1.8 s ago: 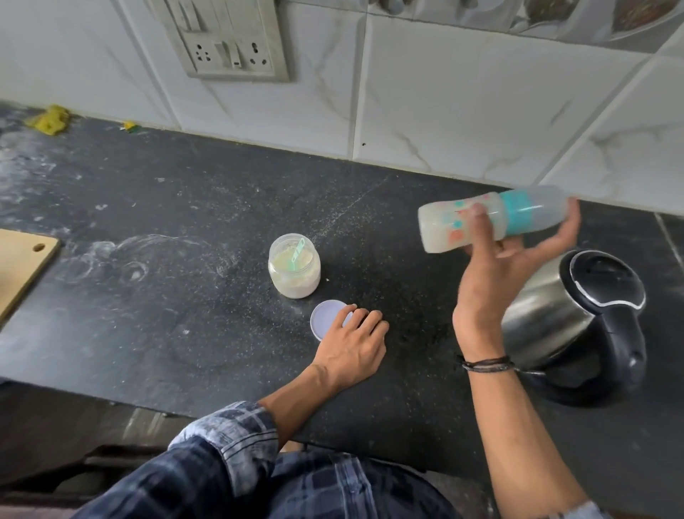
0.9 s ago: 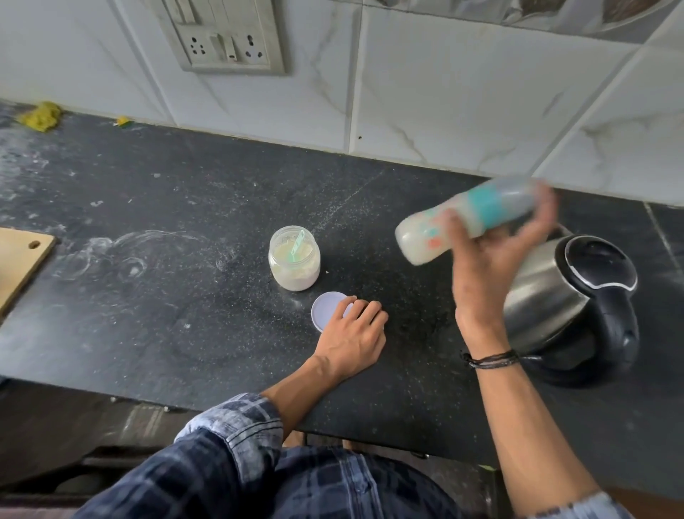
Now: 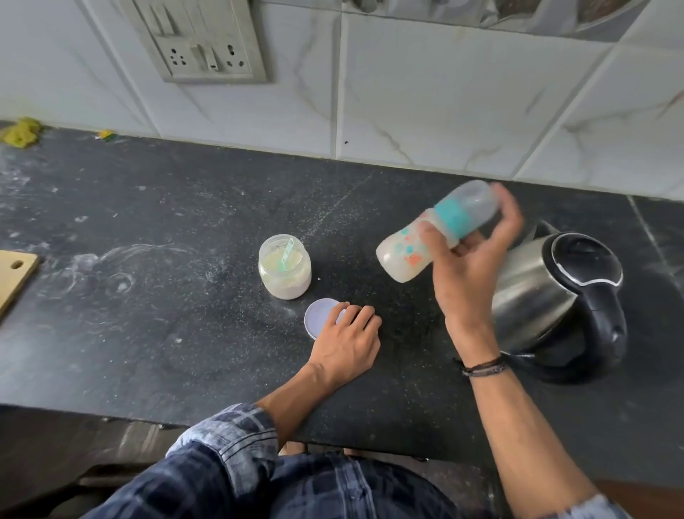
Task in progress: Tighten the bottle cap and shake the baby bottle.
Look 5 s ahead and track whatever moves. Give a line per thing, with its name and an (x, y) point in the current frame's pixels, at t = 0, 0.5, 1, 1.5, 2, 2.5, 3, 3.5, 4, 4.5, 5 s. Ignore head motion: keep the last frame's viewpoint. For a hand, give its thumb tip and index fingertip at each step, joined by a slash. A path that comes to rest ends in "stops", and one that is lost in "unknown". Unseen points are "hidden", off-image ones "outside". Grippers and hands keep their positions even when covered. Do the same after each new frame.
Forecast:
baby bottle with teal collar and clear cap: (438, 230) (444, 229) (483, 215) (494, 216) (473, 222) (456, 224) (429, 229) (459, 219) (485, 229) (460, 229) (438, 240)
right hand: (428, 225)/(495, 191) (440, 224)/(512, 196) (454, 213)/(544, 190) (457, 218)/(560, 191) (452, 218)/(543, 191) (444, 222)/(528, 188) (422, 223)/(494, 184) (439, 215)/(522, 188) (456, 229)/(543, 208) (445, 227)/(525, 206) (431, 235)/(498, 203)

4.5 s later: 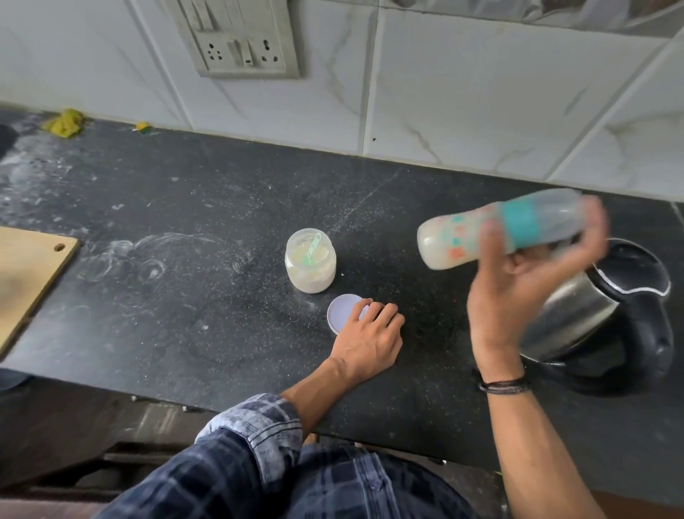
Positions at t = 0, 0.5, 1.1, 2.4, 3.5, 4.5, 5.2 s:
baby bottle with teal collar and clear cap: (498, 228) (472, 238) (482, 239) (478, 239) (486, 234) (474, 239) (491, 233)
right hand: (482, 225)/(570, 206) (466, 232)/(540, 202) (466, 236)/(552, 208) (463, 235)/(543, 210) (462, 232)/(550, 204) (459, 238)/(550, 201) (467, 235)/(564, 201)

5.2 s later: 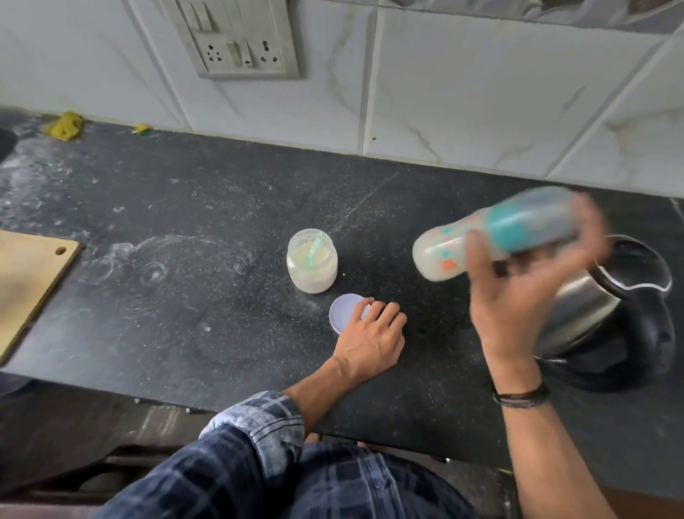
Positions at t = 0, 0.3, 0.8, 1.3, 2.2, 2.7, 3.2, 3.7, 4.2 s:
baby bottle with teal collar and clear cap: (492, 232) (478, 238) (429, 280) (426, 280) (509, 222) (473, 240) (433, 248) (456, 235) (494, 231)
right hand: (467, 234)/(563, 200) (460, 242)/(541, 211) (414, 289)/(447, 254) (408, 295)/(450, 250) (458, 237)/(557, 206) (438, 253)/(534, 208) (414, 258)/(492, 208) (431, 246)/(519, 202) (453, 242)/(543, 214)

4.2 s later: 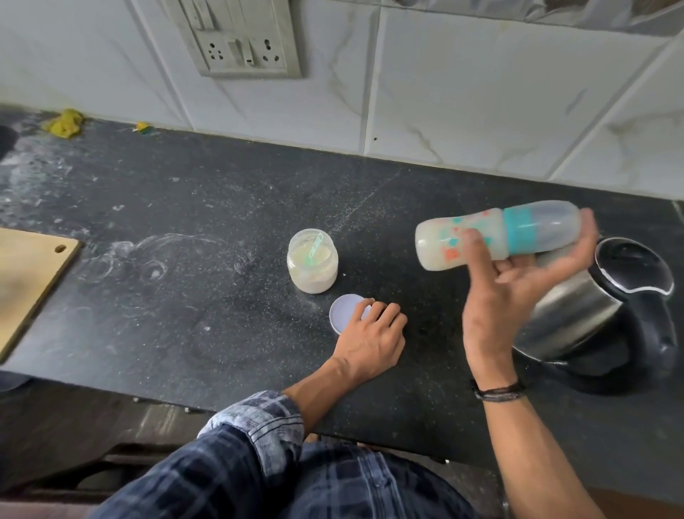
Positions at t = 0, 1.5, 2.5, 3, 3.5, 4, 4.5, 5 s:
baby bottle with teal collar and clear cap: (497, 233) (434, 252) (494, 232) (489, 239) (471, 243) (458, 243) (503, 236) (515, 234)
right hand: (455, 243)/(547, 216) (420, 256)/(488, 210) (461, 236)/(548, 210) (468, 240)/(547, 213) (461, 244)/(545, 210) (455, 241)/(531, 204) (477, 240)/(559, 221) (493, 237)/(576, 221)

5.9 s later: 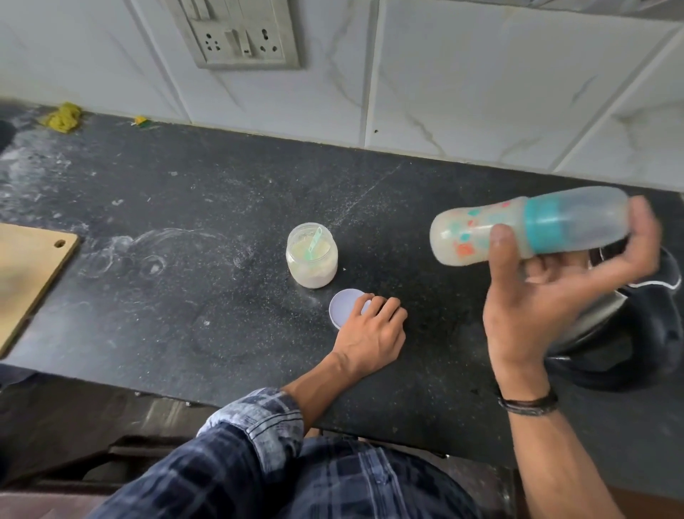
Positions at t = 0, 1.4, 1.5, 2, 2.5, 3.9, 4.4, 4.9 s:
baby bottle with teal collar and clear cap: (526, 226) (534, 219) (512, 217) (553, 219) (571, 220) (561, 226) (491, 241) (393, 309)
right hand: (483, 237)/(587, 206) (498, 223)/(616, 193) (482, 218)/(592, 181) (502, 221)/(613, 201) (524, 215)/(640, 206) (511, 224)/(616, 216) (467, 250)/(563, 216) (376, 326)/(405, 281)

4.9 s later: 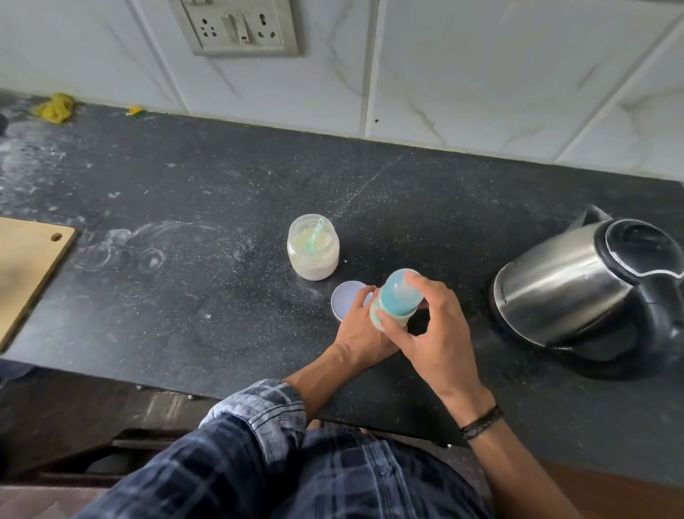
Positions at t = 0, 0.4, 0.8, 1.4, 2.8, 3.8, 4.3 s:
baby bottle with teal collar and clear cap: (397, 300) (397, 296) (447, 257) (524, 229) (587, 211) (511, 232) (472, 232)
right hand: (379, 317)/(409, 272) (371, 322)/(413, 272) (407, 277)/(506, 222) (448, 239)/(583, 203) (497, 209)/(616, 206) (471, 230)/(596, 211) (446, 237)/(563, 200)

